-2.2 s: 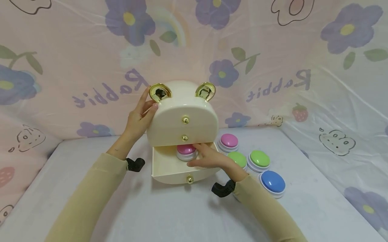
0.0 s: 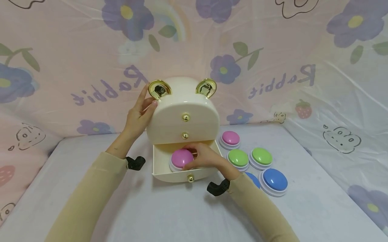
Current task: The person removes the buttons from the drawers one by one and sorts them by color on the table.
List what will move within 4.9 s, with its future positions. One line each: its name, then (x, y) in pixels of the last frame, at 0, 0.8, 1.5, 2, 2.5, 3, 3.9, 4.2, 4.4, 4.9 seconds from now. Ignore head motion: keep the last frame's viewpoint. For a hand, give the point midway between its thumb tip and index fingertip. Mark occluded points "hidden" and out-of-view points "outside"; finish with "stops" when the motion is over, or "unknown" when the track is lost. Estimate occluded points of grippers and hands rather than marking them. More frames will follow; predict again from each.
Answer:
pink button with white base: (182, 160) (178, 155) (191, 152) (203, 148) (213, 145) (226, 142) (241, 135) (245, 133) (248, 133) (252, 135)
right hand: (183, 161) (181, 155) (194, 151) (206, 146) (217, 143) (230, 140) (246, 133) (248, 132) (252, 130) (257, 134)

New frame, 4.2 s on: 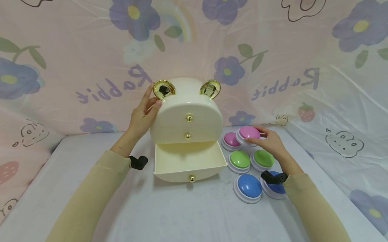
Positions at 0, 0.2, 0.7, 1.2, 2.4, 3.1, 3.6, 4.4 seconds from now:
right hand: (251, 133) (255, 132) (259, 136) (259, 140) (251, 128) (234, 134) (224, 142) (208, 154)

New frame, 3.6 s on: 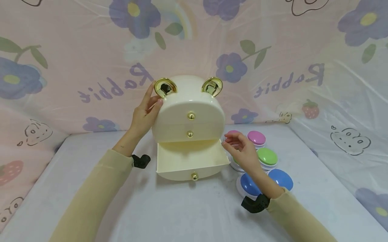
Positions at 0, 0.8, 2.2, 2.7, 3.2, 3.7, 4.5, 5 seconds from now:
cream drawer with gold knob: (193, 166) (193, 166) (193, 166) (192, 166) (193, 166) (193, 164) (190, 154) (189, 151)
right hand: (226, 140) (210, 153) (196, 177) (196, 180) (196, 180) (196, 176) (192, 162) (191, 156)

